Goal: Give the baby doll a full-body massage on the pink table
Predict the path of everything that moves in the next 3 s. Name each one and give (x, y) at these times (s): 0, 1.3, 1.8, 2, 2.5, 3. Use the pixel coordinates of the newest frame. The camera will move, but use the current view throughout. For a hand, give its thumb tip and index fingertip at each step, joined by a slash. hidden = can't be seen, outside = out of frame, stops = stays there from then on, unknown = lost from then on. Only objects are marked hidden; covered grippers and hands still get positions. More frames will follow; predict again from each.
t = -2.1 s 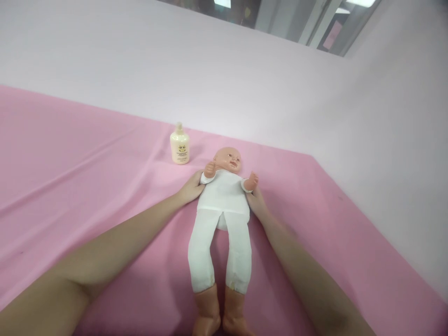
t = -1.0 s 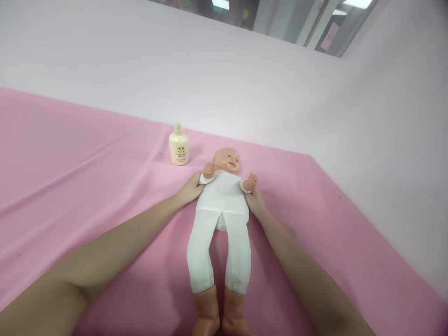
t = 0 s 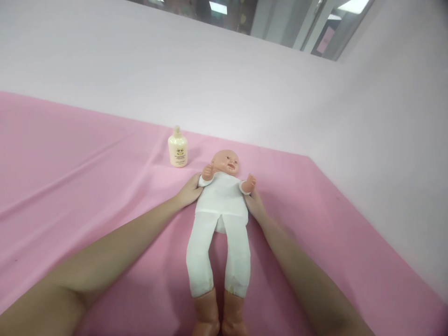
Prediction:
left hand: (208, 186)/(213, 177) (205, 180)/(205, 170) (202, 176)/(202, 170) (207, 182)/(208, 172) (207, 185)/(211, 177) (208, 185)/(211, 178)
right hand: (241, 189)/(243, 179) (245, 189)/(246, 179) (250, 187)/(251, 180) (244, 188)/(244, 181) (241, 190)/(242, 180) (241, 190)/(242, 179)

